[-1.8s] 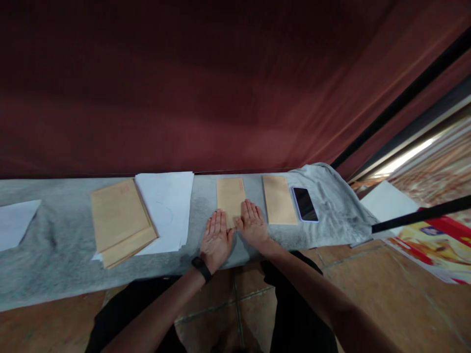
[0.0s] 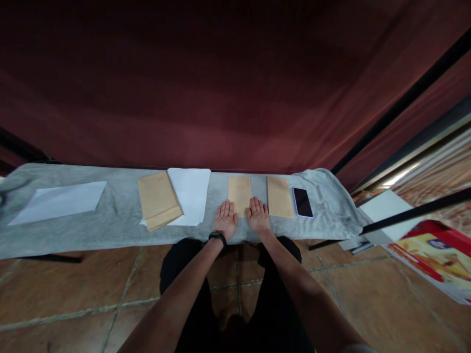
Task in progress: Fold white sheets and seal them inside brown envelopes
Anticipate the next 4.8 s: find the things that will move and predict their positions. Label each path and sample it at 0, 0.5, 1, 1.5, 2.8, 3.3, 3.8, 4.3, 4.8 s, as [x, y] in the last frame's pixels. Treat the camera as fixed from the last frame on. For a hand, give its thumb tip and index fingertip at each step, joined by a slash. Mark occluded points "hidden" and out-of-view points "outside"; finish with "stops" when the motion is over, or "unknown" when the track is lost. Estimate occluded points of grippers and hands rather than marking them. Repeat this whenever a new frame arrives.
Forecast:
left hand: [235, 216]/[232, 204] [236, 216]/[234, 204] [238, 212]/[236, 202] [255, 199]/[252, 190] [236, 212]/[235, 201] [244, 229]/[243, 218] stops
right hand: [250, 210]/[252, 200] [249, 210]/[252, 200] [248, 215]/[249, 203] [239, 225]/[242, 215] [243, 223]/[246, 212] [240, 209]/[239, 200] [240, 195]/[244, 187] [243, 203]/[246, 195] [245, 220]/[248, 208]

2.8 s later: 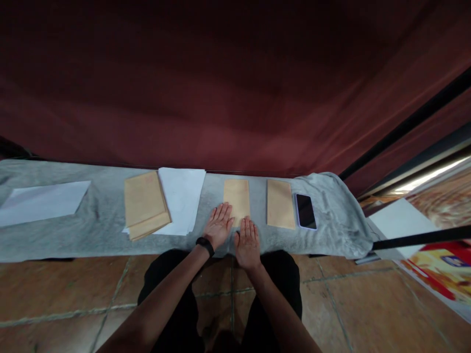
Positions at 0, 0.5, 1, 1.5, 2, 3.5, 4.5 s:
brown envelope: [236, 202] [235, 203] [235, 203] [235, 202] [235, 203] [237, 200] [281, 203]
left hand: [231, 220]/[231, 207] [239, 241]/[239, 228] [239, 240]/[241, 224] [238, 239]/[240, 225] [237, 239]/[239, 226] [233, 239]/[231, 223] [229, 238]/[229, 223]
right hand: [238, 234]/[242, 221] [235, 217]/[236, 206] [237, 201]/[242, 192] [240, 211]/[243, 200] [240, 230]/[245, 216] [244, 219]/[245, 224] [281, 224]/[285, 226]

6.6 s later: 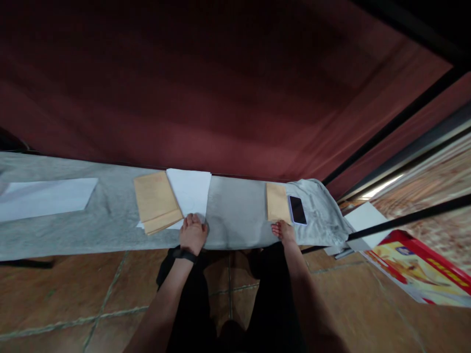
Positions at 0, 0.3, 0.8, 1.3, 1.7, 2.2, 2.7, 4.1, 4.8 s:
white paper sheet: [189, 197] [188, 198] [190, 197] [191, 194] [233, 206] [239, 208] [239, 209] [237, 206] [236, 207]
left hand: [204, 226]/[196, 216] [198, 229]/[197, 224] [193, 230]/[196, 227] [198, 218]/[201, 217] [246, 233]/[253, 228] [227, 210]/[226, 204] [229, 224]/[233, 213] [216, 205]/[216, 206] [215, 207]/[215, 201]
right hand: [279, 220]/[277, 222] [275, 220]/[274, 223] [272, 221]/[272, 223] [269, 219]/[268, 222] [250, 216]/[247, 219] [252, 219]/[250, 219] [254, 221]/[254, 212] [258, 213]/[257, 215] [243, 213]/[241, 206]

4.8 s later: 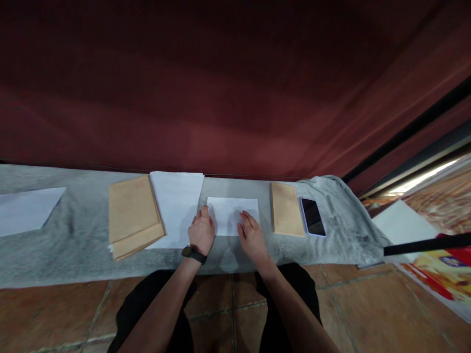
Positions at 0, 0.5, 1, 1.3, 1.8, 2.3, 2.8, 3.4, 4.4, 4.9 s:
left hand: [207, 218]/[208, 210] [233, 226]/[228, 212] [222, 223]/[214, 210] [220, 223]/[213, 210] [220, 223]/[213, 210] [222, 221]/[217, 207] [200, 204]/[206, 198] [236, 212]/[230, 201] [220, 212]/[210, 200] [233, 230]/[228, 216]
right hand: [242, 225]/[240, 214] [236, 230]/[234, 216] [245, 225]/[249, 211] [252, 224]/[257, 212] [258, 211]/[259, 210] [260, 210]/[260, 210] [242, 217]/[241, 207] [233, 211]/[234, 200] [246, 210]/[254, 199] [237, 227]/[236, 213]

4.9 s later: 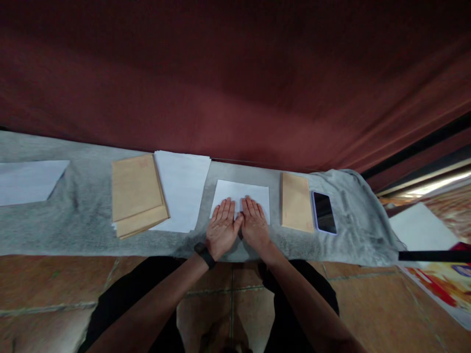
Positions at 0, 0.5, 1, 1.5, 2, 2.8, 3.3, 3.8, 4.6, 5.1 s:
left hand: [239, 219]/[234, 203] [225, 217]/[218, 202] [233, 224]/[230, 206] [231, 225]/[225, 208] [241, 212]/[239, 198] [234, 195]/[226, 185] [230, 196]/[221, 186] [239, 217]/[232, 198] [232, 215]/[222, 197] [241, 228]/[241, 209]
right hand: [242, 216]/[243, 201] [250, 213]/[256, 199] [250, 214]/[253, 199] [247, 214]/[254, 200] [246, 206]/[246, 193] [246, 197]/[252, 187] [256, 200]/[264, 190] [243, 216]/[245, 200] [254, 215]/[262, 201] [245, 223]/[242, 207]

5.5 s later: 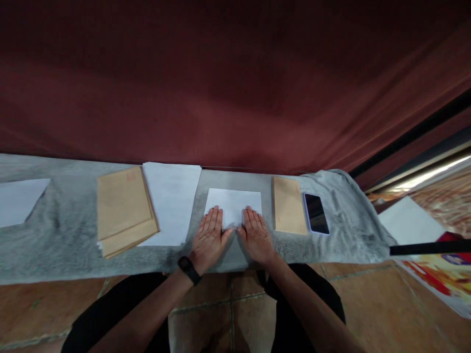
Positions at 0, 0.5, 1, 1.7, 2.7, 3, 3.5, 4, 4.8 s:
left hand: [230, 230]/[222, 212] [234, 222]/[235, 206] [234, 211]/[234, 198] [225, 206]/[217, 193] [232, 219]/[236, 204] [234, 217]/[235, 202] [226, 210]/[221, 196] [226, 210]/[220, 196] [232, 205]/[232, 194]
right hand: [240, 229]/[244, 212] [239, 216]/[240, 203] [239, 206]/[240, 195] [246, 204]/[253, 193] [238, 216]/[238, 203] [240, 213]/[244, 200] [245, 212]/[252, 198] [249, 212]/[256, 199] [235, 207]/[234, 195]

